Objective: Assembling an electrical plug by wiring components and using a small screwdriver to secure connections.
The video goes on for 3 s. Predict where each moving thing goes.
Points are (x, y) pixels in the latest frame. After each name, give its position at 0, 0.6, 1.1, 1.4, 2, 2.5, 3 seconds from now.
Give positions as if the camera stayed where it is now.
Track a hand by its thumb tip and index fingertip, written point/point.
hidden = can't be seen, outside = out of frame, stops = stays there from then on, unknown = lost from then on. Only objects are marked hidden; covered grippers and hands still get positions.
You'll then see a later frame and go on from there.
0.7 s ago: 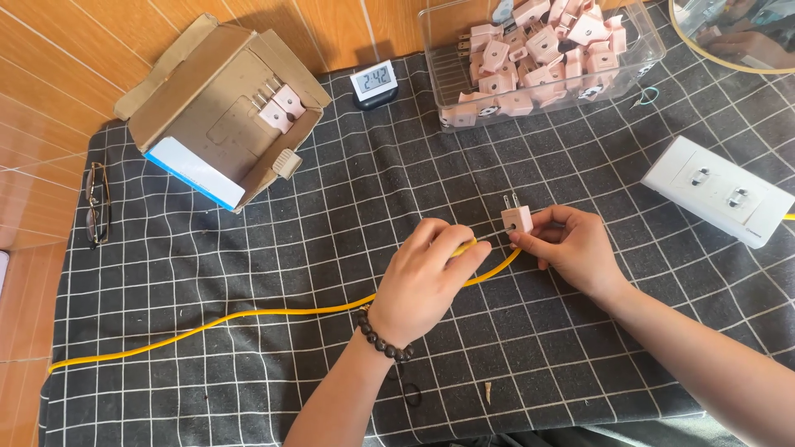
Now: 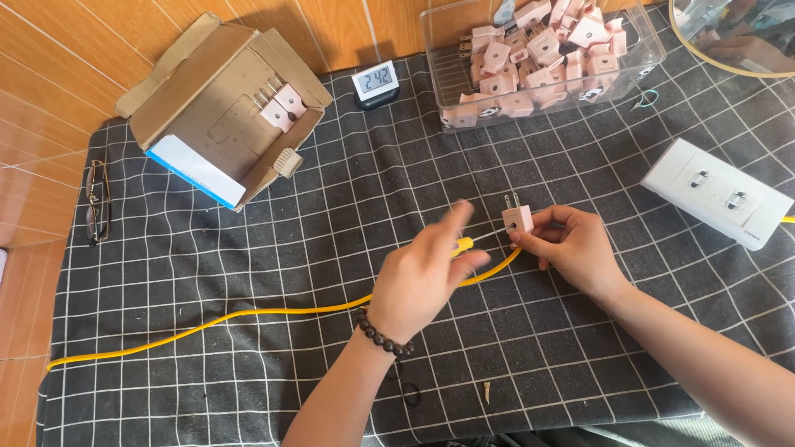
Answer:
small yellow-handled screwdriver: (465, 246) (468, 239) (417, 203) (393, 211) stops
pink plug with yellow cable: (517, 221) (516, 220) (518, 222) (524, 224) (554, 259) (491, 242) (483, 242)
white power socket box: (717, 192) (717, 192) (717, 192) (717, 192) (717, 192) (717, 192) (592, 210)
left hand: (475, 253)/(470, 222) (463, 247)/(461, 227) (411, 210)/(420, 202) (445, 243)/(454, 222) (538, 304)/(523, 275) (503, 279)/(495, 255) (490, 267)/(480, 237)
right hand: (512, 241)/(523, 231) (510, 242)/(521, 230) (510, 243)/(521, 232) (513, 242)/(517, 217) (566, 259)/(544, 250) (661, 209)/(711, 129) (607, 250)/(597, 182)

